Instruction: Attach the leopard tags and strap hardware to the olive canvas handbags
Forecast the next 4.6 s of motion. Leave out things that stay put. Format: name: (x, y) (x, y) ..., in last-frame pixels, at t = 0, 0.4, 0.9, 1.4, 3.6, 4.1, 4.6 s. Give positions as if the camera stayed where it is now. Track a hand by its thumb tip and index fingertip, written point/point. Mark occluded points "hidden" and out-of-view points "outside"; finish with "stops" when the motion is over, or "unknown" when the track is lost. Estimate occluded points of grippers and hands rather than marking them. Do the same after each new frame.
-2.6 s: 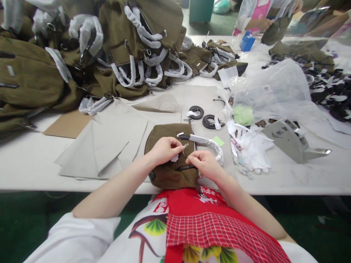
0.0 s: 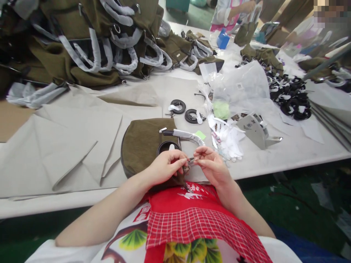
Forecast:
olive canvas handbag: (149, 148) (149, 148) (149, 149) (149, 150) hidden hidden (138, 150)
leopard print tag: hidden hidden hidden hidden hidden (223, 113) (243, 96)
right hand: (197, 162)/(197, 152) (199, 159)/(197, 149) (196, 156)/(195, 158) (194, 167)/(192, 166) (227, 115)/(229, 114) (223, 103)/(224, 103) (237, 91)/(236, 88)

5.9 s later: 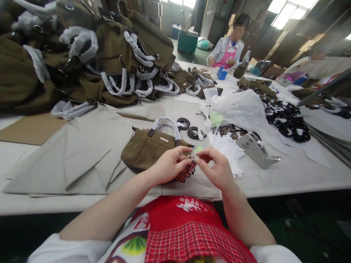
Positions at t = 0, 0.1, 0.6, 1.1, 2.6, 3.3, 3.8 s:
olive canvas handbag: (149, 150) (149, 150) (149, 150) (149, 150) (157, 156) (151, 162) (145, 162)
leopard print tag: (186, 171) (185, 171) (193, 157) (200, 162) (180, 159) (174, 156) (171, 157)
left hand: (193, 161)/(193, 153) (191, 161)/(192, 153) (192, 158)/(192, 140) (198, 159)/(202, 159) unknown
right hand: (196, 161)/(197, 157) (193, 160)/(193, 160) (195, 157)/(196, 151) (204, 166)/(204, 148) (178, 147)/(178, 150) (171, 145)/(171, 147) (170, 145)/(169, 147)

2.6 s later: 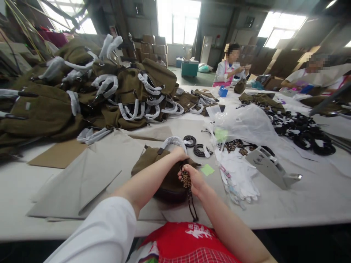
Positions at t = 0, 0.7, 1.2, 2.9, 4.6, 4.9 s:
olive canvas handbag: (163, 178) (158, 184) (152, 184) (97, 230) hidden hidden
leopard print tag: (186, 179) (181, 177) (177, 178) hidden hidden hidden
right hand: (184, 166)/(184, 170) (177, 164)/(177, 167) (176, 165)/(175, 167) (150, 251)/(145, 230) unknown

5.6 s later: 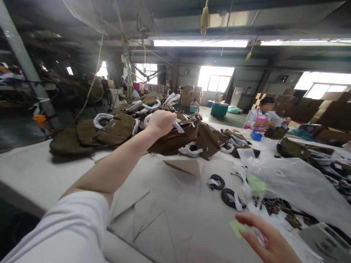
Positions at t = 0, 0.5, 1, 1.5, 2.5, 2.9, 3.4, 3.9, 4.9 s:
olive canvas handbag: (174, 137) (205, 231) (202, 227) (204, 214) (236, 237) (221, 230) (219, 227) (219, 217) (218, 217)
left hand: (173, 126)/(172, 123) (194, 176)/(192, 163) (192, 204)/(193, 202) (197, 208)/(199, 209) (200, 219)/(202, 224) (203, 211)/(203, 213) (203, 210)/(205, 208) (196, 201)/(195, 202) (193, 204)/(194, 203)
right hand: (243, 233)/(238, 221) (219, 198)/(217, 196) (262, 223)/(239, 242) (210, 246)/(203, 250) (194, 250)/(197, 257) (195, 247)/(197, 253) (194, 233)/(193, 234) (197, 225)/(196, 225) (208, 216)/(209, 222)

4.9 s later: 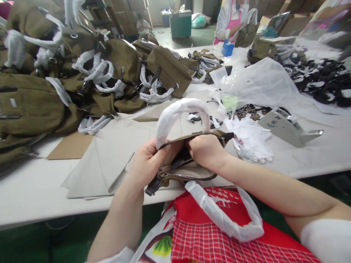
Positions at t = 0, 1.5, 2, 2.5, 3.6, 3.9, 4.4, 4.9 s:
olive canvas handbag: (186, 161) hidden hidden hidden (176, 157) (178, 153) (174, 157) (171, 154)
right hand: (190, 147)/(192, 150) (237, 121)/(230, 119) (222, 140)/(224, 139) (222, 134)/(221, 137) (172, 150)/(173, 151) (175, 147)/(173, 145) (171, 158)/(174, 159) (166, 156)/(164, 154)

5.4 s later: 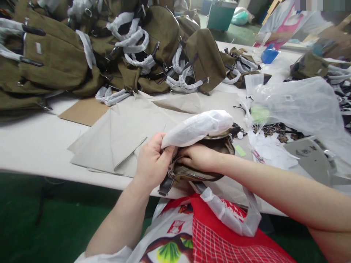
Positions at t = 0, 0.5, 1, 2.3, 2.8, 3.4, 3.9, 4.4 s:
olive canvas handbag: (197, 159) (196, 160) (198, 157) (211, 158) (265, 165) (197, 165) (202, 165) (203, 162)
white tag with string: hidden hidden hidden hidden hidden hidden (257, 139) (272, 153)
left hand: (173, 142)/(174, 138) (173, 141)/(173, 139) (179, 142)/(180, 139) (201, 180)/(217, 166) unknown
right hand: (180, 161)/(177, 164) (184, 154)/(181, 158) (182, 146)/(179, 143) unknown

